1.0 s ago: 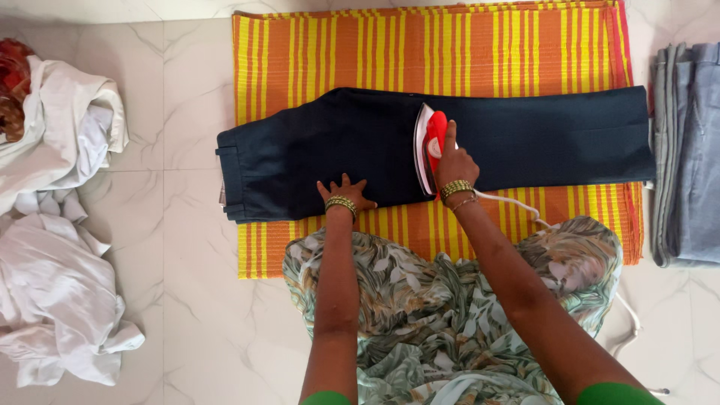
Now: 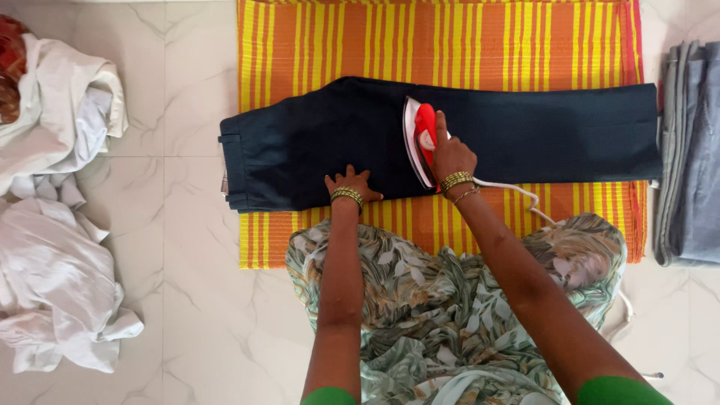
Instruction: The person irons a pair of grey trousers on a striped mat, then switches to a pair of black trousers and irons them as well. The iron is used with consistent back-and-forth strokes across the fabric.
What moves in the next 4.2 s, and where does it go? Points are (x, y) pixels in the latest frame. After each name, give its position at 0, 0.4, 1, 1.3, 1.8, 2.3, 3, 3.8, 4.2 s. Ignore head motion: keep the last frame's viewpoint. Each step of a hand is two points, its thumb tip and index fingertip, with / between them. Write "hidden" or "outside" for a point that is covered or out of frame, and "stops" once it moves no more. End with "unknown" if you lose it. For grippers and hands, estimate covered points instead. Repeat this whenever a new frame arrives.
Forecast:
red and white iron: (423, 142) (414, 126) (396, 127) (388, 144) (380, 146) (381, 143) (409, 140) (431, 140) (442, 138)
left hand: (383, 199)/(367, 172) (381, 199)/(366, 169) (380, 198)/(365, 168) (381, 197)/(366, 171) (378, 191)/(355, 169) (379, 189)/(363, 159) (379, 189)/(359, 154) (387, 184)/(342, 143) (387, 184)/(342, 142)
right hand: (440, 147)/(441, 111) (432, 126)/(431, 92) (415, 125)/(408, 91) (406, 146)/(401, 111) (395, 149)/(393, 114) (384, 164)/(382, 111) (411, 158)/(420, 104) (428, 159)/(445, 106) (438, 156)/(458, 103)

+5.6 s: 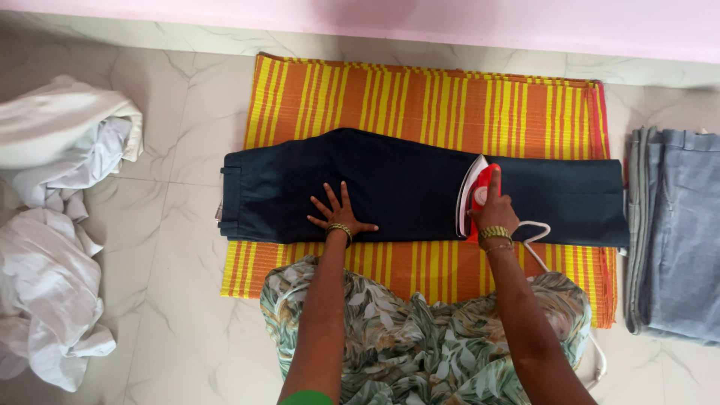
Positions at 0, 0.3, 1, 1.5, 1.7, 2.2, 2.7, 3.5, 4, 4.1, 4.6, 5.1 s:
red and white iron: (476, 197) (479, 197) (493, 200) (506, 204) (511, 200) (527, 201) (546, 203) (571, 217) (582, 219) (585, 221) (586, 222) (575, 218)
right hand: (468, 214)/(499, 167) (471, 213)/(502, 167) (483, 218)/(516, 170) (495, 222)/(529, 174) (501, 216)/(534, 167) (517, 218)/(553, 171) (538, 222)/(574, 175) (567, 235)/(600, 194) (572, 237)/(613, 196) (575, 239)/(616, 198) (574, 238)/(621, 197) (582, 223)/(618, 197)

